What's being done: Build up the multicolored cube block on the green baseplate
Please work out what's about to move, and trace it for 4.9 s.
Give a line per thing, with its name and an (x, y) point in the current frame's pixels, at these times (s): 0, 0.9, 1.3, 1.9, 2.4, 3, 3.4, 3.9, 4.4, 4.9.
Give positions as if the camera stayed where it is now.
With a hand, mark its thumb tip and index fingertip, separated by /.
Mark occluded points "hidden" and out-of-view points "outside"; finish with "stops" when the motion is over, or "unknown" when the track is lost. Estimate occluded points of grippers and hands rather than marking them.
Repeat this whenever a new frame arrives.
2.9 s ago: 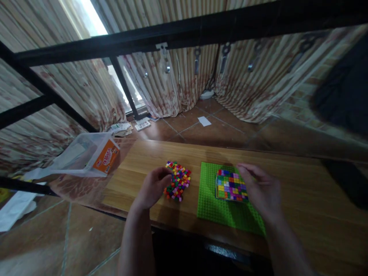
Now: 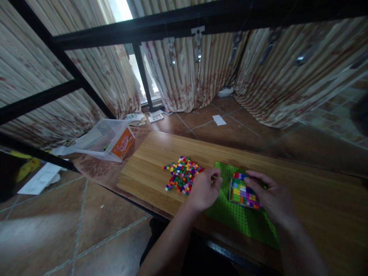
small lime green brick: hidden hidden hidden hidden hidden (238, 179) (251, 175) hidden hidden hidden
left hand: (220, 180)/(224, 175) (177, 169)/(181, 166) (181, 163)/(187, 158) (183, 166)/(186, 165) (203, 165)/(200, 164) (240, 178)/(236, 178) (228, 178)/(232, 173) (233, 185)/(238, 178) stops
right hand: (245, 178)/(245, 173) (245, 178)/(244, 175) (245, 178)/(243, 176) (245, 177)/(243, 175) (265, 172)/(260, 170) (237, 182)/(232, 179) (254, 177)/(251, 175) (241, 177)/(240, 176) stops

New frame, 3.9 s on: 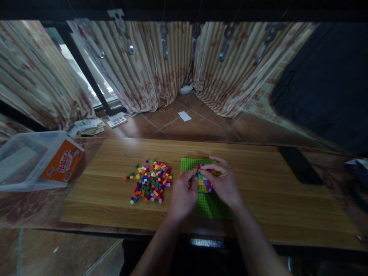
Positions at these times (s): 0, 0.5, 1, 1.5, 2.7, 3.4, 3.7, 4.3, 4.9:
small blue brick: hidden hidden hidden hidden hidden (184, 181) (194, 185) (199, 173) hidden
left hand: (197, 178)/(200, 170) (196, 180)/(201, 170) (197, 181)/(201, 171) (193, 181)/(199, 177) (143, 181)/(147, 177) (183, 183)/(184, 186) (194, 184)/(194, 188) (196, 181)/(199, 172) (197, 183)/(200, 172)
right hand: (202, 170)/(202, 169) (200, 169)/(202, 168) (200, 170)/(203, 167) (201, 171)/(205, 168) (204, 168)/(204, 168) (191, 184)/(183, 177) (198, 184)/(194, 183) (202, 172)/(200, 173) (202, 171)/(204, 166)

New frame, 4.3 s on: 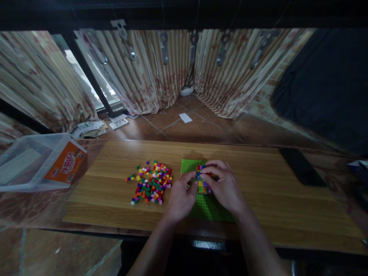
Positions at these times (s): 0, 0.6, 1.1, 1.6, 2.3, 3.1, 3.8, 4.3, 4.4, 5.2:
left hand: (196, 182)/(199, 173) (197, 184)/(200, 173) (198, 185)/(201, 175) (199, 185)/(199, 173) (197, 188)/(200, 184) (171, 171)/(170, 169) (135, 176)/(145, 172) (135, 181)/(138, 175) (135, 179)/(138, 175) (197, 182)/(195, 192)
right hand: (202, 173)/(200, 174) (202, 173)/(204, 167) (201, 174)/(204, 168) (205, 167)/(206, 165) (208, 166)/(208, 166) (207, 167)/(208, 167) (207, 167)/(207, 167) (206, 167)/(207, 167) (206, 167)/(206, 167) (194, 188)/(192, 184)

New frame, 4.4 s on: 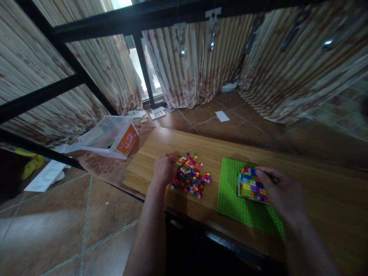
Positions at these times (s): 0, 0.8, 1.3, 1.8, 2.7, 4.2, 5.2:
small yellow brick: hidden (250, 185) (253, 184) (254, 186) (252, 175) stops
left hand: (176, 164)/(178, 162) (253, 183)/(245, 193) (264, 189)/(251, 198) (253, 184)/(256, 193) (247, 180)/(247, 174) (247, 184)/(249, 176) (249, 186)/(248, 178)
right hand: (256, 171)/(254, 171) (247, 189)/(244, 184) (255, 194)/(250, 192) (257, 189)/(252, 185) (256, 179)/(251, 170) (259, 176)/(254, 178) (257, 174)/(256, 178)

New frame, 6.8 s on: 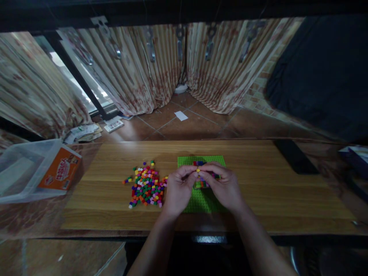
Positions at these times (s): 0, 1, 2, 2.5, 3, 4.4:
left hand: (199, 174)/(201, 171) (195, 175)/(196, 169) (194, 177)/(196, 170) (166, 179)/(165, 179) (182, 171)/(183, 171) (196, 177)/(197, 169)
right hand: (200, 172)/(197, 172) (203, 166)/(205, 166) (201, 168)/(204, 164) (207, 163)/(208, 162) (208, 164)/(205, 163) (204, 168)/(205, 170)

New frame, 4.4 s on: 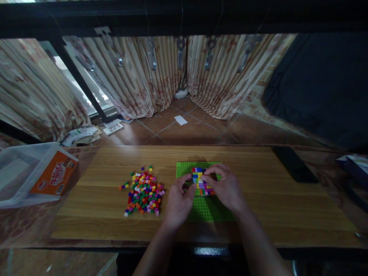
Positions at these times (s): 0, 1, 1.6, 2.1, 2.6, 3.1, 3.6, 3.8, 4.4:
left hand: (195, 185)/(196, 176) (196, 187)/(197, 178) (149, 170)/(151, 166) (95, 179)/(96, 177) (98, 179)/(99, 177) (68, 187)/(70, 185) (70, 187)/(74, 184) (75, 184)/(79, 181) (150, 181)/(153, 189)
right hand: (203, 175)/(204, 177) (205, 175)/(206, 176) (180, 188)/(180, 189) (155, 194)/(153, 194) (162, 184)/(161, 185) (130, 204)/(124, 208) (136, 203)/(133, 206) (134, 199)/(132, 202) (151, 187)/(151, 186)

